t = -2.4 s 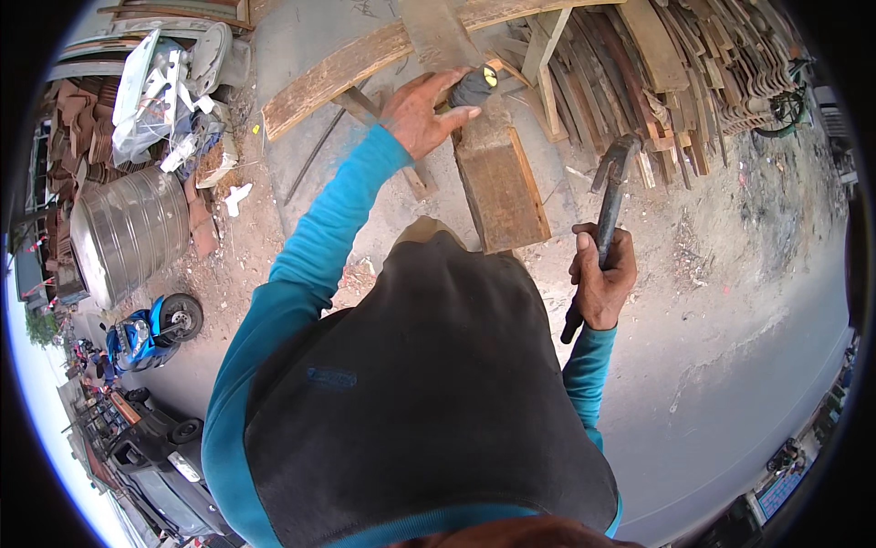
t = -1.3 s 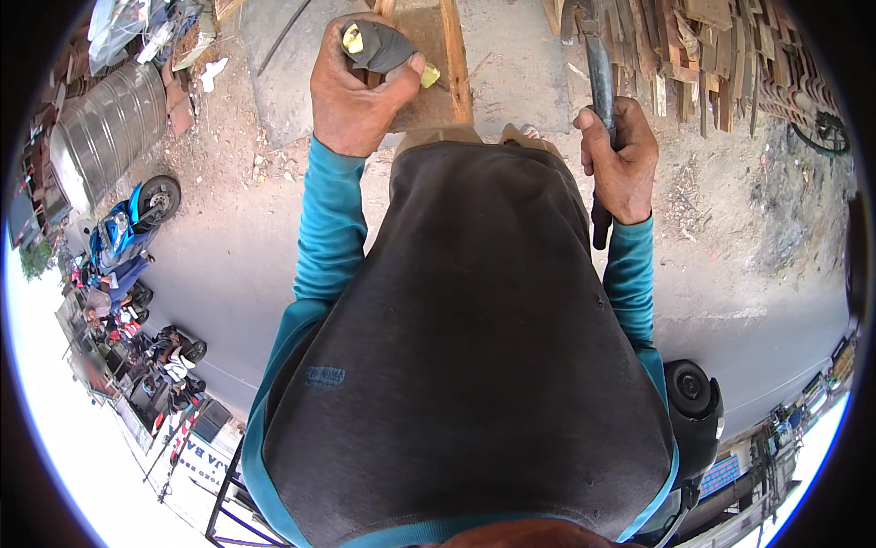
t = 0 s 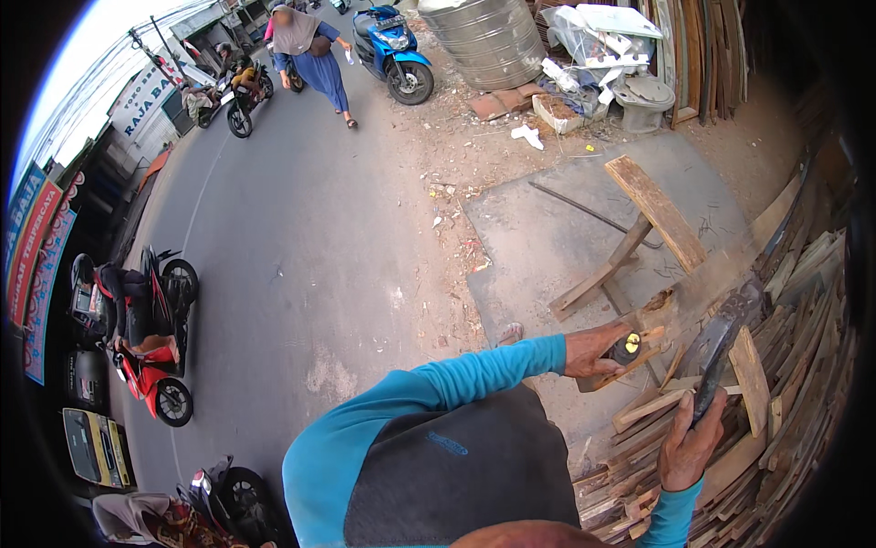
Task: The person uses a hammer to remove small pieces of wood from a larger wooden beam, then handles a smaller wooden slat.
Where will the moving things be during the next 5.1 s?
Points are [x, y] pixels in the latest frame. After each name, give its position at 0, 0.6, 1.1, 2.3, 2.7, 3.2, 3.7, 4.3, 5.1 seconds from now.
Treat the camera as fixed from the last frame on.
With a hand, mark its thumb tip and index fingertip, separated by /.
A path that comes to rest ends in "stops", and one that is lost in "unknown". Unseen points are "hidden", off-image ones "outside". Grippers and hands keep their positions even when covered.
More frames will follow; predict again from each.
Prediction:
claw hammer with black handle: [713, 373] [666, 377] [676, 371] [615, 371] [614, 373] [614, 386] [616, 380] [613, 388] [617, 380]
chisel with yellow and black handle: [627, 348] [628, 347] [622, 344] [590, 337] [590, 341] [603, 341] [610, 340] [618, 350] [598, 342]
short brown wooden slat: hidden hidden hidden [606, 305] [604, 309] [620, 316] [628, 313] [637, 324] [607, 314]
left hand: [620, 372]/[635, 334] [624, 372]/[637, 340] [616, 375]/[632, 339] [594, 314]/[589, 310] [594, 319]/[586, 313] [606, 338]/[600, 317] [621, 344]/[615, 322] [625, 363]/[622, 337] [599, 348]/[599, 319]
right hand: [686, 399]/[698, 390] [669, 398]/[685, 388] [670, 399]/[685, 396] [591, 380]/[605, 392] [595, 384]/[607, 392] [593, 393]/[603, 394] [595, 391]/[607, 391] stops

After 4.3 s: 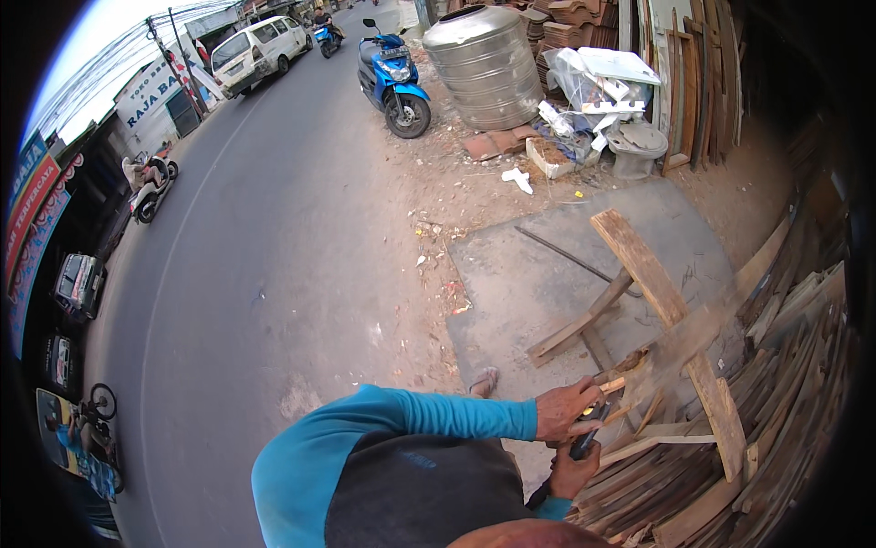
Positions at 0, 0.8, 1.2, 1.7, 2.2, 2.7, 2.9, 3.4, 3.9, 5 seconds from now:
claw hammer with black handle: [583, 443] [587, 435] [588, 435] [585, 438] [593, 443] [655, 497] [650, 502] [639, 503] [636, 506] [551, 293]
chisel with yellow and black handle: [589, 410] [570, 401] [577, 407] [579, 415] [570, 399] [569, 391] [568, 391] [568, 390] [569, 390] [524, 286]
thin orange wooden slat: [617, 414] [617, 414] [617, 414] [617, 414] [646, 433] [673, 450] [667, 470] [657, 463] [656, 467] [526, 251]
short brown wooden slat: [609, 386] [580, 374] [592, 377] [603, 378] [574, 370] [577, 365] [577, 367] [579, 364] [580, 365] [486, 297]
left hand: [595, 423]/[593, 397] [571, 407]/[573, 378] [576, 413]/[586, 381] [582, 415]/[592, 385] [576, 396]/[565, 383] [576, 387]/[559, 380] [575, 384]/[557, 378] [576, 385]/[560, 376] [576, 386]/[560, 376] [526, 266]/[526, 288]
right hand: [565, 441]/[576, 444] [566, 443]/[578, 443] [566, 442]/[579, 443] [563, 444]/[577, 445] [574, 454]/[584, 454] [644, 495]/[644, 494] [636, 495]/[638, 495] [626, 502]/[627, 496] [623, 505]/[623, 500] [537, 302]/[540, 306]

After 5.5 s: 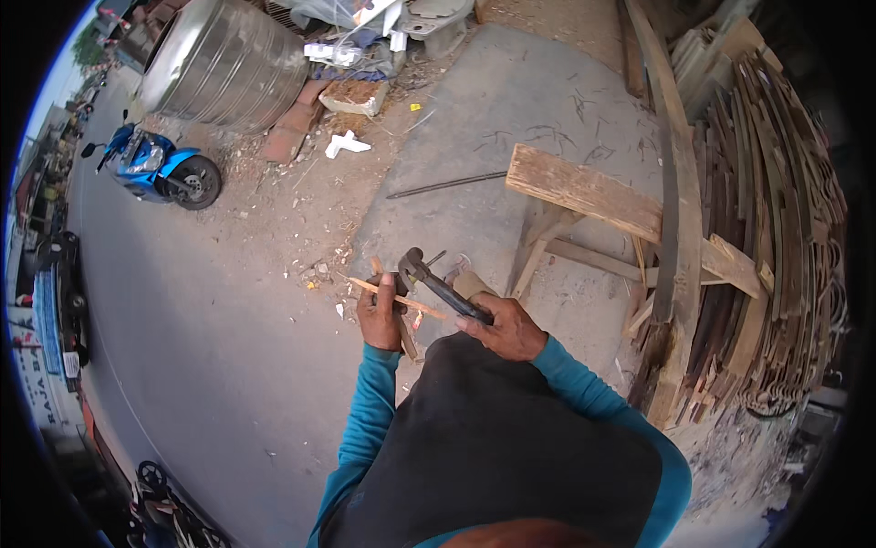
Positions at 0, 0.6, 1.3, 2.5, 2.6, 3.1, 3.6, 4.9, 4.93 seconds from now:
claw hammer with black handle: [463, 304] [535, 251] [512, 269] [496, 222] [503, 202] [542, 57] [563, 18] outside outside
chisel with yellow and black handle: [404, 281] [423, 137] [472, 68] [546, 71] [543, 60] [542, 28] outside outside outside
thin orange wooden slat: [398, 299] [413, 135] [455, 63] [538, 61] [537, 51] [540, 13] outside outside outside
short brown wooden slat: [398, 323] [401, 164] [438, 82] [515, 64] [514, 53] [527, 17] outside hidden hidden
left hand: [391, 274]/[401, 279] [403, 119]/[415, 135] [465, 55]/[466, 71] [546, 61]/[542, 69] [544, 51]/[540, 58] [553, 23]/[546, 31] outside outside outside
right hand: [465, 321]/[476, 316] [537, 214]/[533, 228] [532, 233]/[514, 230] [528, 189]/[512, 187] [528, 164]/[516, 166] [544, 24]/[553, 28] outside outside outside

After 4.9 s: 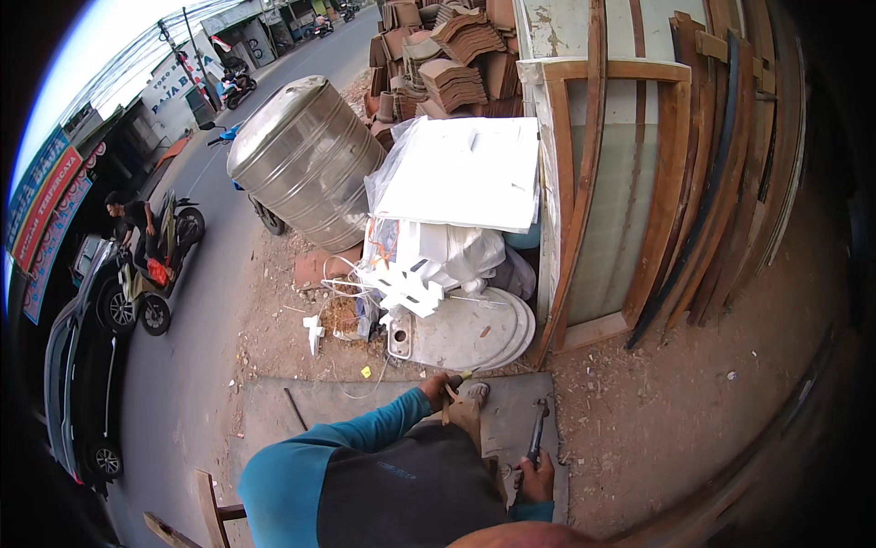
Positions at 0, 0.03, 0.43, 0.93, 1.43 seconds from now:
claw hammer with black handle: [534, 445] [532, 437] [497, 391] [473, 329] [468, 326]
chisel with yellow and black handle: [460, 378] [458, 368] [456, 340] [449, 323] [436, 320]
thin orange wooden slat: [450, 392] [451, 383] [456, 356] [442, 338] [433, 337]
left hand: [448, 373]/[454, 377] [446, 368]/[452, 373] [453, 343]/[447, 344] [444, 332]/[430, 329] [435, 339]/[425, 332]
right hand: [525, 453]/[528, 448] [522, 447]/[526, 443] [489, 383]/[499, 382] [479, 319]/[478, 318] [523, 385]/[532, 383]

